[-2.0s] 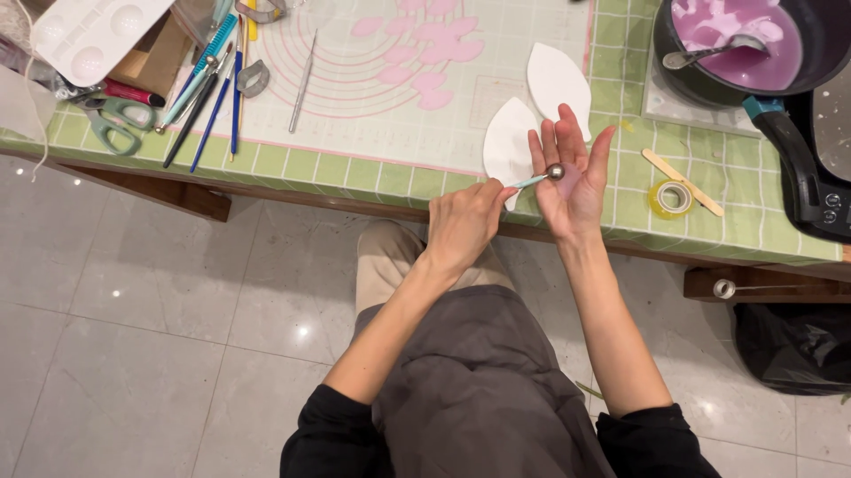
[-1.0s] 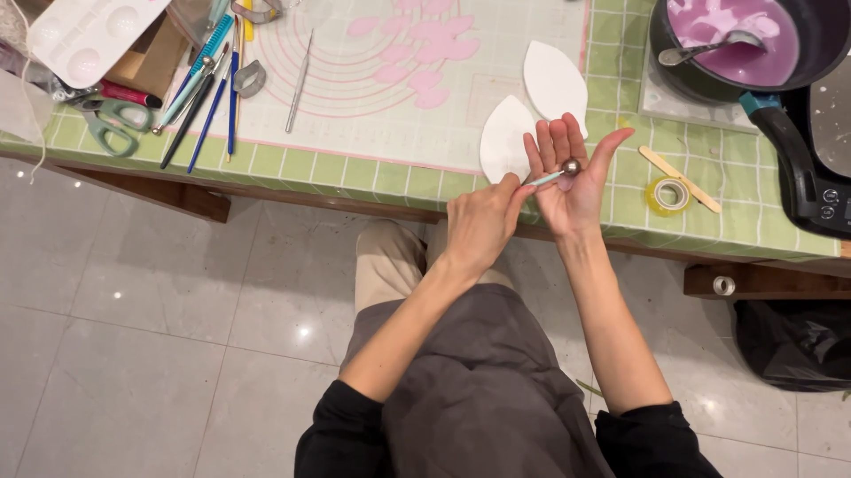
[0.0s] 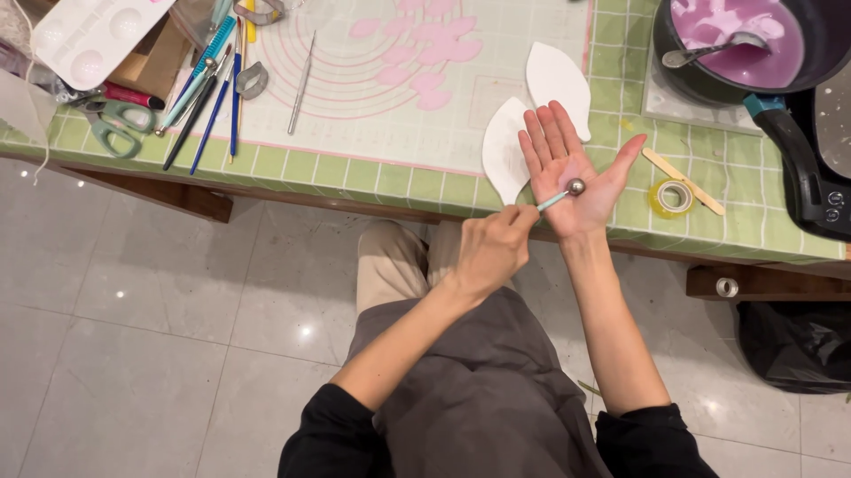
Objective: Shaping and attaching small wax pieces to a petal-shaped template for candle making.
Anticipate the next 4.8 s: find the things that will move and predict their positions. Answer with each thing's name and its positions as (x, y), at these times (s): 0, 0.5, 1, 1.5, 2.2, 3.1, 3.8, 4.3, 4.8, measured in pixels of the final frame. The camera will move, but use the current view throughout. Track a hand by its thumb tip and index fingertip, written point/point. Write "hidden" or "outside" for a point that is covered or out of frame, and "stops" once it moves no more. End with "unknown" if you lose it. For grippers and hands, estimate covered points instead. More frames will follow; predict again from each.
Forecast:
teal metal ball tool: (539, 208) (534, 205) (524, 194) (518, 192) (532, 183) (459, 140) stops
pink wax petal: (569, 179) (568, 182) (568, 184) (568, 185) (567, 185) (554, 199) (530, 213) (525, 226) (522, 224)
left hand: (520, 223)/(529, 217) (532, 211)/(521, 217) (516, 203)/(514, 206) (512, 195)/(505, 206) (525, 183)/(517, 207) (556, 182)/(547, 166) (518, 203)/(525, 183) (511, 213)/(518, 204) (507, 210)/(513, 202)
right hand: (653, 136)/(550, 102) (652, 140)/(551, 106) (653, 140)/(552, 103) (652, 143)/(562, 105) (647, 140)/(574, 99) (635, 148)/(552, 102) (538, 207)/(514, 205) (529, 213)/(507, 218) (524, 210)/(506, 218)

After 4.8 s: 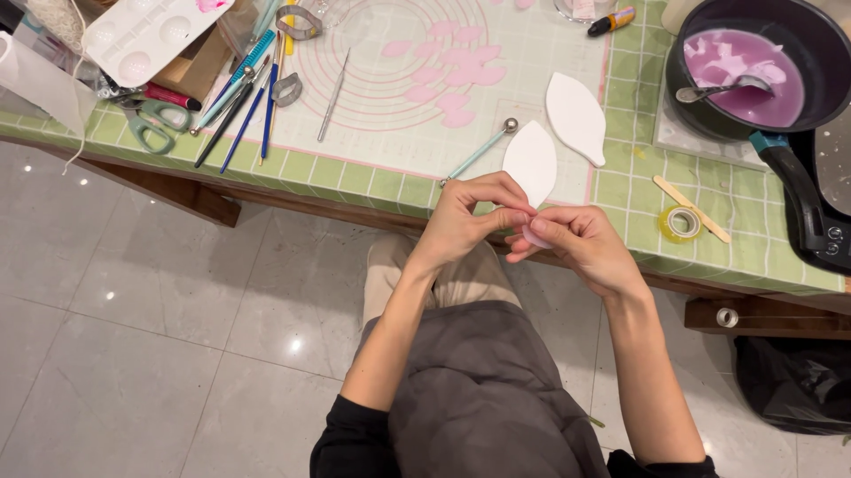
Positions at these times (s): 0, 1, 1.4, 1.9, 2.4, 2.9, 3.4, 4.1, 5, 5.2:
pink wax petal: (536, 234) (515, 213) (511, 205) (502, 120) outside outside stops
left hand: (525, 218)/(531, 210) (503, 198)/(508, 193) (503, 190)/(509, 183) (496, 131)/(497, 112) outside outside (432, 35)/(445, 31) (436, 40)/(448, 32) (439, 37)/(440, 28) (448, 15)/(446, 6)
right hand: (539, 220)/(520, 227) (531, 220)/(514, 217) (522, 215)/(506, 210) (515, 141)/(508, 117) (561, 163)/(553, 151) (557, 166)/(547, 157) (562, 167)/(549, 162) (563, 167)/(551, 162) (565, 164)/(552, 159) (570, 161)/(556, 156)

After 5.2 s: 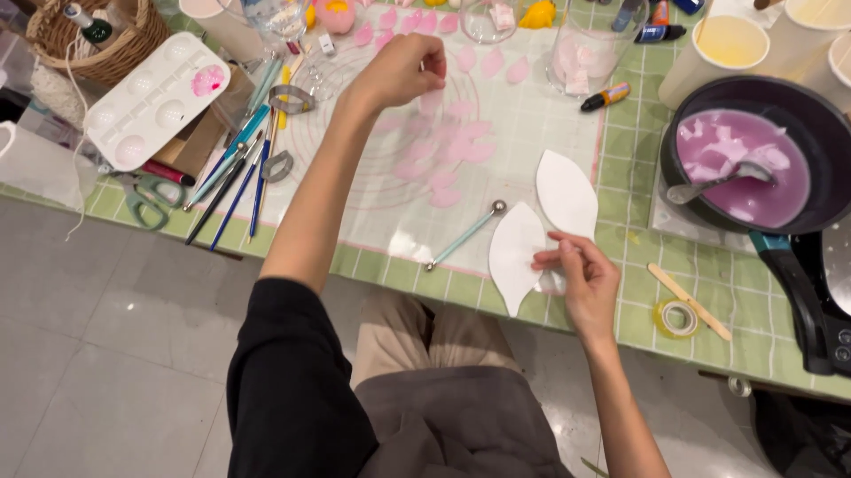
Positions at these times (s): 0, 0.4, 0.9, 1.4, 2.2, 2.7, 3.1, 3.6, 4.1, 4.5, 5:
pink wax petal: (431, 102) (514, 268) (513, 283) (507, 281) (506, 280) hidden hidden hidden hidden hidden hidden
white petal-shaped mold: (566, 197) (566, 197) (566, 197) (566, 197) (561, 181) (525, 237) (522, 242) (520, 243) (520, 249) (515, 244) (513, 249)
left hand: (439, 83)/(436, 74) (522, 254)/(523, 237) (519, 264)/(523, 245) (510, 259)/(508, 246) (540, 172)/(529, 143) (510, 222)/(504, 201) (508, 223)/(504, 203) (501, 230)/(494, 216) (503, 316)/(507, 303) (503, 306)/(504, 298) (508, 308)/(506, 293)
right hand: (565, 244)/(551, 234) (586, 247)/(571, 239) (519, 315)/(519, 298) (515, 320)/(514, 300) (560, 227)/(584, 199) (537, 298)/(536, 276) (524, 298)/(526, 279) (515, 307)/(521, 285) (521, 319)/(528, 288) (534, 320)/(524, 291) (526, 301)/(521, 289)

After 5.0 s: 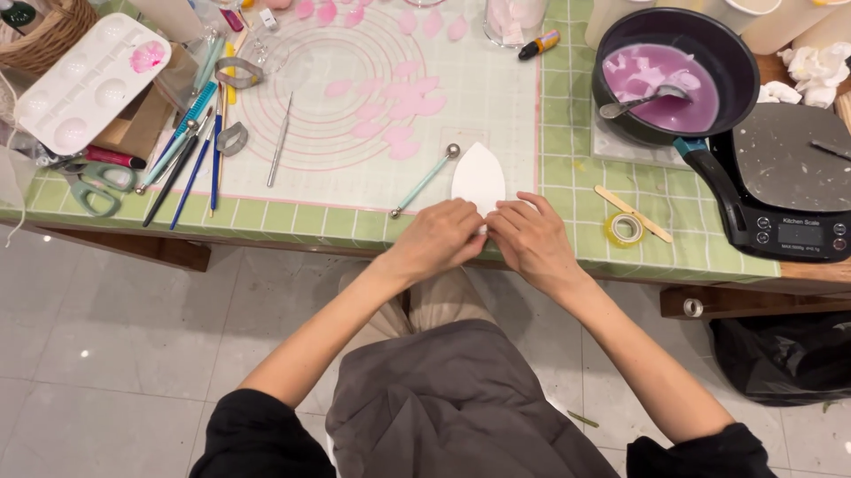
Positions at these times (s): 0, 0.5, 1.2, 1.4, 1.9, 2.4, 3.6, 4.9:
left hand: (480, 239)/(477, 224) (471, 231)/(473, 221) (473, 226)/(475, 214) (472, 224)/(474, 211) (469, 221)/(475, 202) (465, 218)/(472, 192) (474, 210)/(474, 193) (478, 207)/(482, 184)
right hand: (496, 233)/(490, 221) (491, 239)/(491, 209) (497, 226)/(494, 207) (502, 224)/(498, 206) (503, 218)/(499, 202) (505, 215)/(497, 197) (503, 210)/(494, 188) (509, 199)/(491, 180)

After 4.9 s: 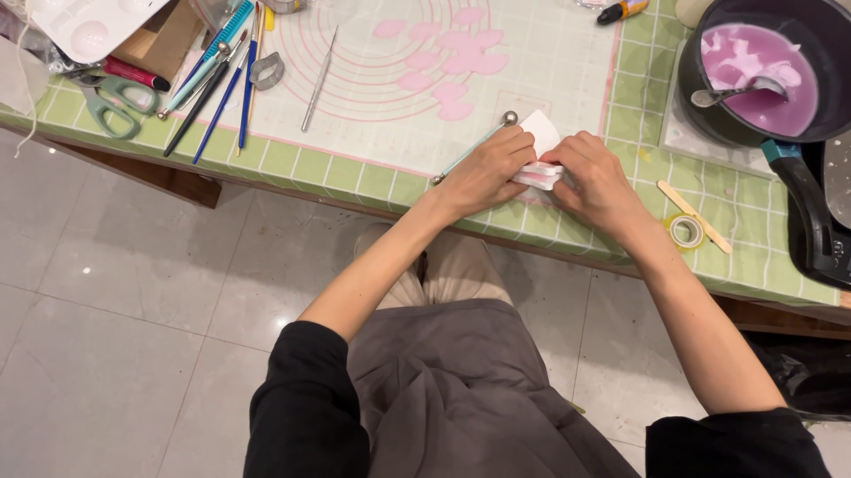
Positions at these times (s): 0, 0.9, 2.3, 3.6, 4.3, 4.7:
pink wax petal: hidden hidden hidden (541, 173) (535, 170) (524, 164)
white petal-shaped mold: (539, 146) (538, 153) (535, 156) (368, 133) (370, 152) (370, 152)
left hand: (524, 186)/(534, 163) (511, 177)/(517, 176) (513, 209)/(521, 192) (379, 160)/(372, 156) (528, 190)/(524, 177) (513, 157)/(515, 155)
right hand: (560, 182)/(545, 160) (553, 198)/(550, 174) (559, 201)/(537, 194) (546, 203)/(544, 188) (542, 198)/(538, 189) (553, 218)/(548, 207)

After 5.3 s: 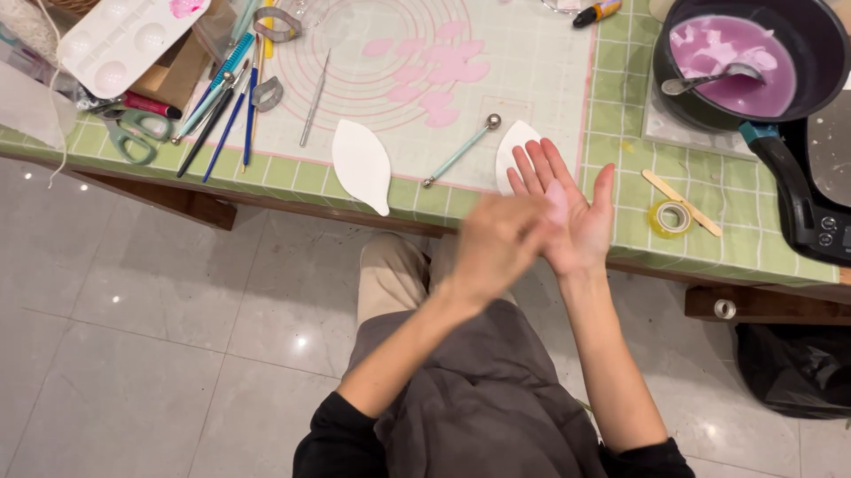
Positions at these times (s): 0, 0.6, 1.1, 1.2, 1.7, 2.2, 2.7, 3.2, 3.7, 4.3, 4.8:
teal metal ball tool: (460, 151) (476, 138) (536, 192) (537, 190) (529, 191) (530, 188) (528, 190) (533, 195) (524, 187) (530, 205) (537, 203)
pink wax petal: (556, 202) (563, 185) (568, 189) (568, 189) (567, 192) (567, 191) (562, 182) (563, 174) (563, 179) (569, 196) (568, 189)
left hand: (549, 227)/(546, 210) (467, 159)/(460, 157) (527, 199)/(509, 205) (529, 198)/(510, 205) (524, 203)/(510, 201) (523, 198)/(507, 201) (516, 196)/(508, 201) (526, 203)/(517, 206) (518, 192)/(502, 199) (531, 216)/(512, 218) (535, 213)/(524, 209)
right hand: (617, 164)/(540, 140) (627, 144)/(554, 129) (625, 150)/(564, 146) (625, 149)/(566, 148) (624, 147)/(562, 127) (622, 149)/(563, 129) (618, 147)/(559, 129) (608, 144)/(560, 138) (603, 145)/(561, 137) (601, 149)/(573, 130) (630, 148)/(560, 133)

